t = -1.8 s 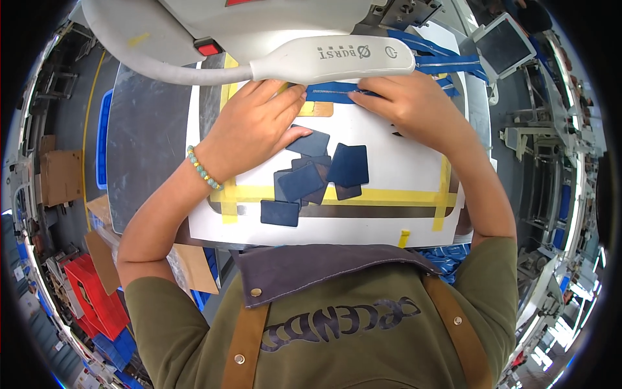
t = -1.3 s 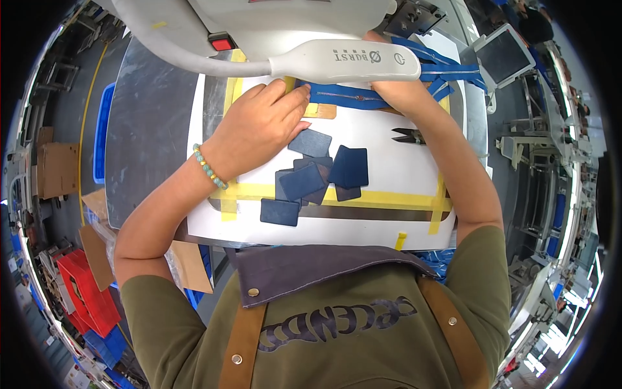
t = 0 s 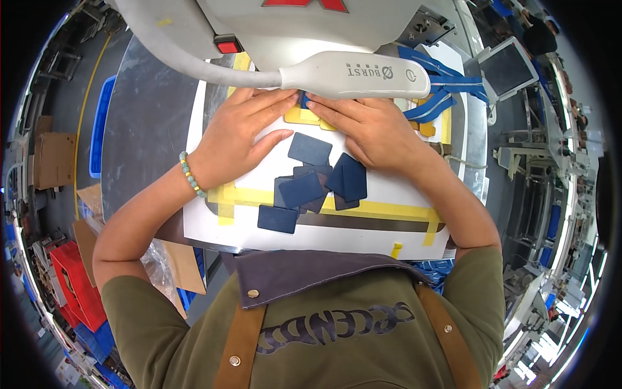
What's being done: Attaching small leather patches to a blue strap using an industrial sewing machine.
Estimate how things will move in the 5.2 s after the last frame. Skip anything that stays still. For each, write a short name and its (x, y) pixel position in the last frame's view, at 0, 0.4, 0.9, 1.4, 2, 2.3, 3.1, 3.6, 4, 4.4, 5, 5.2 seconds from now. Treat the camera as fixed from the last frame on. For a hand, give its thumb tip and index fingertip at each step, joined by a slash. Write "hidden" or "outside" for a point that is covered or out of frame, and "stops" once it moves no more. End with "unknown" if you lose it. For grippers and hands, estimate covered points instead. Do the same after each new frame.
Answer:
navy leather patch: (299, 98) (312, 99) (314, 97) (313, 103) (314, 98) stops
left hand: (284, 134)/(293, 101) (289, 137)/(302, 101) (298, 147)/(303, 105) (289, 140)/(305, 107) (294, 129)/(307, 107) (294, 128)/(306, 104) (289, 124)/(304, 106) (293, 124)/(306, 104) (284, 126)/(305, 108) stops
right hand: (348, 131)/(317, 107) (346, 130)/(319, 108) (348, 126)/(321, 108) (347, 128)/(322, 110) (361, 121)/(339, 103) (351, 128)/(334, 115) (353, 130)/(321, 108) (353, 129)/(321, 108) (353, 130)/(324, 109) (353, 132)/(335, 115) (364, 137)/(338, 116) (363, 138)/(338, 116)

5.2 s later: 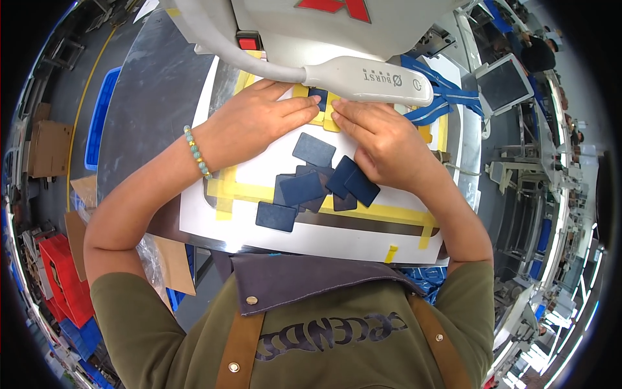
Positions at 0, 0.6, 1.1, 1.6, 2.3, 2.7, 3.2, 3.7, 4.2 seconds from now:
blue zipper strap: (416, 116) (417, 113) (422, 114) (429, 114) (433, 118) (403, 166) (392, 133) (380, 143) (381, 142)
navy leather patch: (318, 98) (316, 97) hidden hidden (317, 104) (344, 146) (324, 126) (321, 122) (314, 116)
yellow hinged template flap: (332, 111) (331, 108) (324, 100) (333, 102) (334, 102) (332, 97) stops
left hand: (289, 123)/(311, 110) (285, 121)/(309, 107) (278, 112)/(293, 94) (277, 101)/(280, 80) (288, 130)/(294, 120) (313, 144)/(323, 121) (319, 125)/(316, 125) (302, 128)/(313, 121) (301, 121)/(306, 112)
right hand: (364, 143)/(342, 120) (363, 142)/(335, 116) (357, 132)/(329, 104) (359, 132)/(344, 108) (364, 110)/(352, 103) (373, 173)/(354, 159) (369, 119)/(359, 110) (366, 138)/(366, 134) (365, 134)/(364, 129)

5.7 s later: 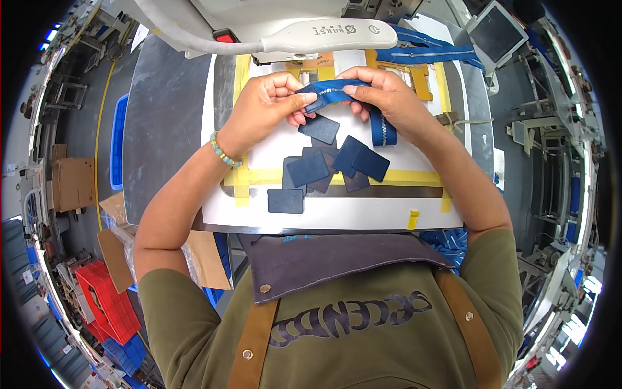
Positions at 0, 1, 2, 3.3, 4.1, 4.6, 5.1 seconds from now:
blue zipper strap: (363, 93) (178, 88) (184, 90) stops
navy leather patch: (311, 99) (225, 77) (240, 64) (240, 64) hidden hidden hidden
navy leather patch: (371, 163) (368, 163) (283, 89) (308, 84) stops
yellow hinged template flap: (326, 70) (326, 70) (327, 83) (326, 83) hidden hidden hidden
left hand: (310, 98)/(307, 102) (154, 92)/(153, 87) (265, 113)/(285, 95) (286, 87)/(294, 84) (289, 96)/(296, 89) (283, 98)/(294, 85) (286, 101)/(296, 88)
right hand: (345, 90)/(331, 90) (376, 170)/(380, 154) (336, 103)/(326, 91) (348, 89)/(336, 83) (345, 96)/(325, 86) (340, 102)/(319, 89) (338, 104)/(313, 88)

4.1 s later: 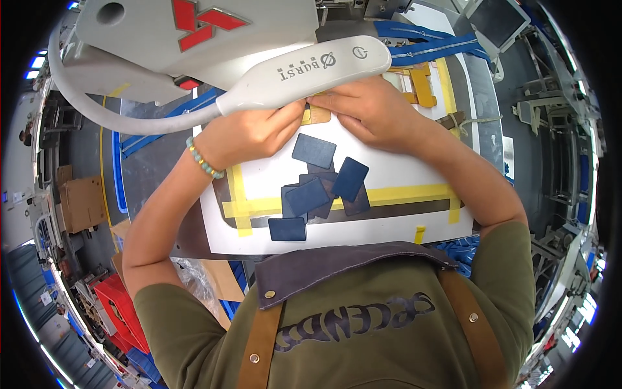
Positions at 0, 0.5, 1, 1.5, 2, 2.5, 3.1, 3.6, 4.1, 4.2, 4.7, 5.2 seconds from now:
blue zipper strap: (431, 51) (431, 51) (431, 51) (431, 51) (439, 49) (414, 31) (381, 90) (378, 81) (398, 83) (399, 82) (375, 87) (408, 82)
navy leather patch: (296, 105) (292, 105) (294, 103) (295, 101) (290, 103) (290, 100) (286, 95) (290, 93) (289, 94) (289, 94) (288, 94) (285, 97)
left hand: (279, 118)/(286, 111) (273, 123)/(282, 108) (276, 124)/(285, 109) (271, 119)/(287, 105) (259, 118)/(277, 105) (268, 121)/(286, 110) (293, 136)/(298, 106) (293, 130)/(298, 105) stops
right hand: (341, 112)/(317, 104) (336, 119)/(311, 107) (334, 122)/(304, 108) (371, 81)/(345, 66) (400, 56)/(394, 40) (411, 39)/(407, 30) (314, 89)/(315, 74) (366, 79)/(363, 61) (347, 110)/(319, 102) (345, 111)/(318, 104) (338, 47)/(321, 23) (356, 109)/(330, 102)

